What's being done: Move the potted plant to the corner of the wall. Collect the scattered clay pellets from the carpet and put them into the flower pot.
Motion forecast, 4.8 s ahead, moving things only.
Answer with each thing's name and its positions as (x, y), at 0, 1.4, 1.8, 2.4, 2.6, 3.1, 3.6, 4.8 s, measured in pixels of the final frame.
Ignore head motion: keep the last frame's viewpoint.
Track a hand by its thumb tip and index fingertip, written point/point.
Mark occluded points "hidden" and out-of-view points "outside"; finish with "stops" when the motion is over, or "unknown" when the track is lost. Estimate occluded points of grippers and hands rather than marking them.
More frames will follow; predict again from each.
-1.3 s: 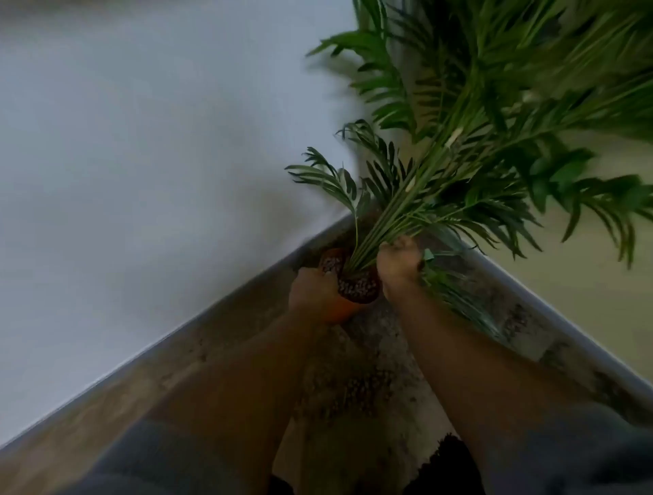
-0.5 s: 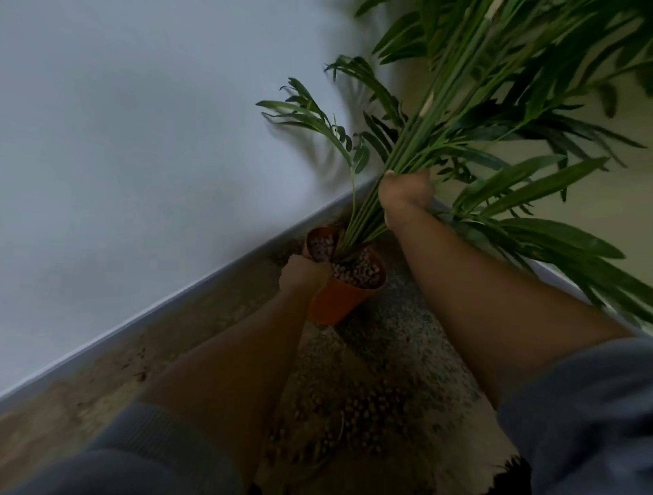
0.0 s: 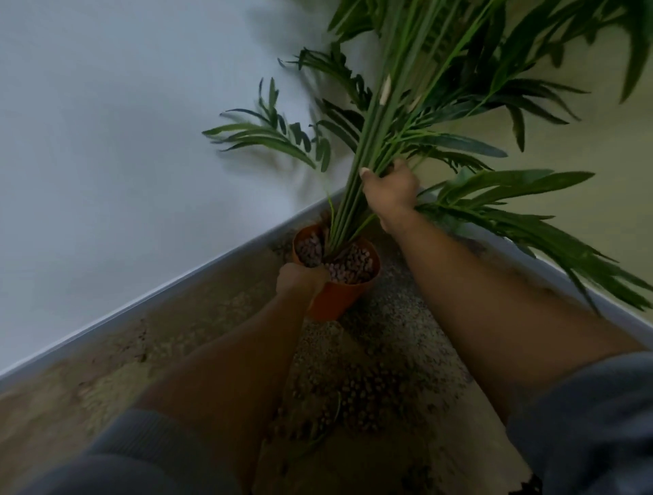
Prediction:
potted palm in orange pot: (337, 260) (331, 267) (320, 271) stops
handful of brown clay pellets: hidden (247, 379) (247, 379) (247, 379) (231, 375) (239, 383) (244, 391) (255, 390)
left hand: (328, 270)/(310, 279) (245, 315)/(247, 312) (162, 361)/(173, 358) (204, 375)/(192, 363) (202, 383)/(197, 368) (221, 436)/(223, 396) (223, 433)/(225, 421) (225, 419)/(237, 414)
right hand: (362, 167)/(383, 163) (273, 264)/(308, 227) (217, 324)/(228, 302) (215, 374)/(235, 340) (210, 385)/(220, 368) (226, 405)/(225, 392) (235, 410)/(231, 407) (248, 399)/(238, 401)

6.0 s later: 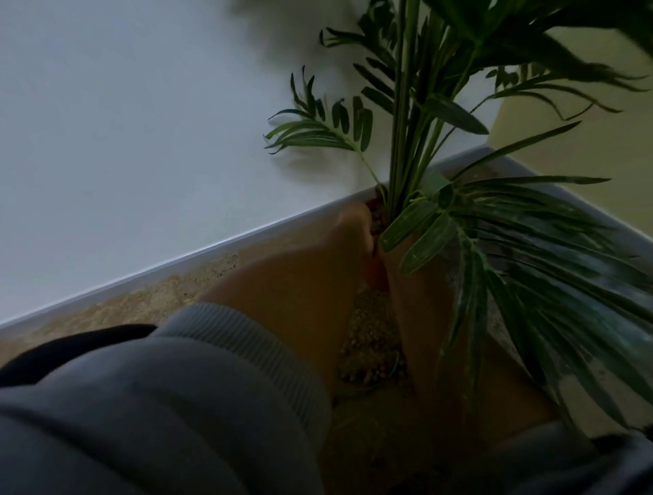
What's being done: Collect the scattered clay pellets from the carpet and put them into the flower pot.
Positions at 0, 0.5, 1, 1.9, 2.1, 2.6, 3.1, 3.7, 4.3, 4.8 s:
handful of brown clay pellets: hidden hidden (313, 359) (313, 359) (313, 359) (311, 350) (305, 349) (305, 342) (323, 297) (366, 242)

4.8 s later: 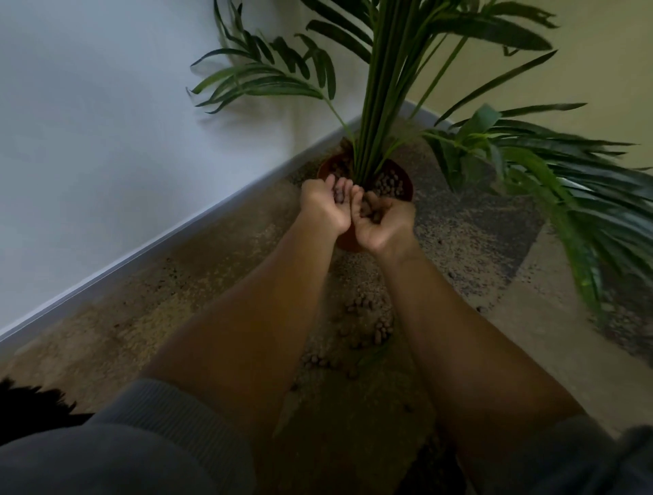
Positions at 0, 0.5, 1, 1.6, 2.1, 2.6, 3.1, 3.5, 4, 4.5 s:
handful of brown clay pellets: (318, 361) (318, 361) (318, 361) (318, 361) (306, 352) (306, 359) (306, 346) (315, 315) (356, 212) hidden
left hand: (324, 187)/(340, 175) (319, 185)/(335, 186) (293, 261)/(296, 262) (297, 386)/(302, 342) (299, 396)/(302, 348) (307, 376)/(301, 363) (304, 350)/(312, 342) (303, 293)/(312, 300) (328, 191)/(346, 191) (326, 195)/(339, 200)
right hand: (375, 203)/(365, 189) (391, 191)/(378, 190) (341, 271)/(334, 270) (304, 302)/(302, 279) (316, 377)/(308, 350) (309, 373)/(306, 350) (305, 342)/(300, 334) (319, 297)/(313, 299) (388, 195)/(370, 183) (393, 194)/(378, 189)

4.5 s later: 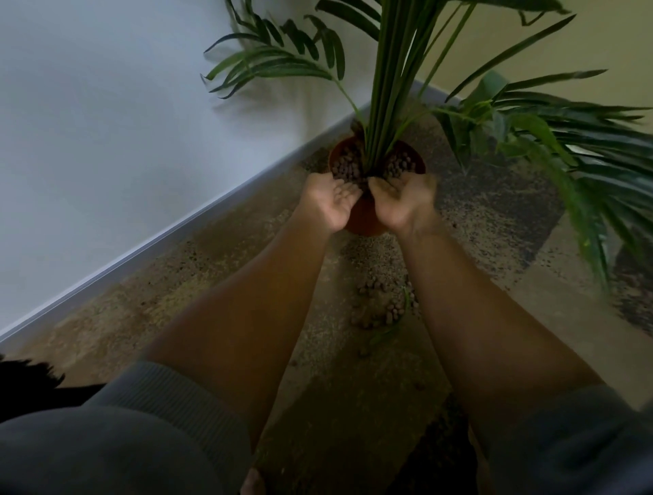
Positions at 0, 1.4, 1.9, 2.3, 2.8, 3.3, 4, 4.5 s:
handful of brown clay pellets: hidden (340, 315) (365, 320) (360, 317) (363, 312) (354, 312) (354, 304) (350, 256)
left hand: (335, 177)/(349, 182) (311, 341)/(316, 340) (339, 344)/(339, 309) (344, 334)/(347, 327) (347, 318)/(351, 315) (358, 338)/(350, 326) (347, 317)/(353, 314) (325, 235)/(339, 236)
right hand: (403, 173)/(388, 170) (339, 323)/(338, 314) (367, 339)/(366, 314) (373, 321)/(366, 310) (378, 309)/(367, 303) (361, 302)/(352, 301) (359, 294)/(356, 289) (368, 235)/(362, 238)

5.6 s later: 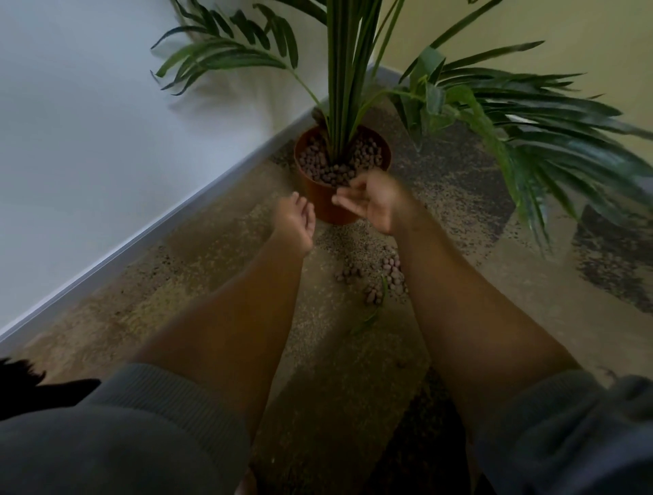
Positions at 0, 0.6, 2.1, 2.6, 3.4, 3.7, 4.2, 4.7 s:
handful of brown clay pellets: (350, 274) (350, 271) (332, 248) (334, 156) hidden hidden hidden hidden
left hand: (295, 203)/(305, 194) (339, 281)/(344, 260) (296, 239)/(310, 235) (306, 146)/(320, 138) (302, 230)/(302, 235) (310, 231)/(301, 219) (317, 224)/(323, 227) (335, 231)/(333, 228)
right hand: (354, 186)/(347, 183) (350, 274)/(351, 265) (355, 231)/(346, 229) (363, 149)/(343, 143) (348, 247)/(351, 247) (362, 250)/(367, 245) (373, 233)/(375, 230) (393, 234)/(394, 228)

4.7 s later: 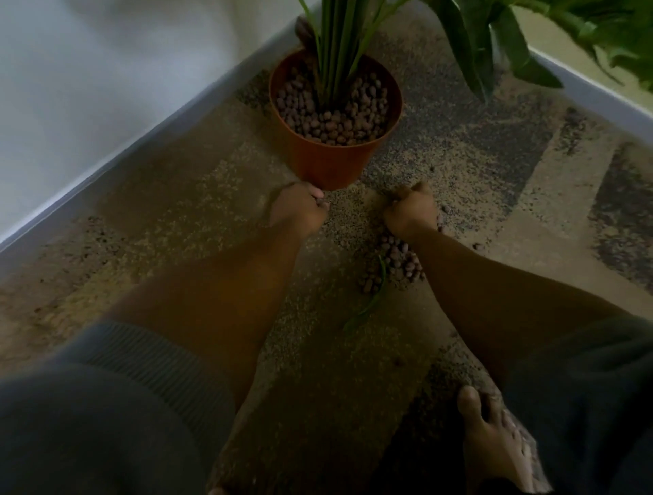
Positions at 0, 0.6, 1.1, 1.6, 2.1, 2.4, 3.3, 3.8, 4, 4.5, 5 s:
handful of brown clay pellets: (400, 250) (383, 234) (379, 247) (372, 267) (372, 294) (377, 309) (360, 155) hidden hidden hidden hidden
left hand: (323, 199)/(320, 194) (333, 221)/(338, 216) (321, 207)/(308, 196) (348, 258)/(361, 254) (351, 273)/(355, 272) (345, 254)/(360, 254) (297, 119)/(315, 104) (311, 104)/(322, 104) (336, 154)/(340, 145) (364, 303)/(360, 269) (364, 296)/(361, 276)
right hand: (394, 204)/(394, 196) (372, 233)/(372, 234) (350, 253)/(366, 240) (363, 260)/(364, 253) (360, 263)/(359, 254) (369, 256)/(371, 249) (375, 117)/(352, 107) (388, 115)/(364, 102) (393, 153)/(377, 146) (392, 279)/(388, 259) (385, 289)/(373, 270)

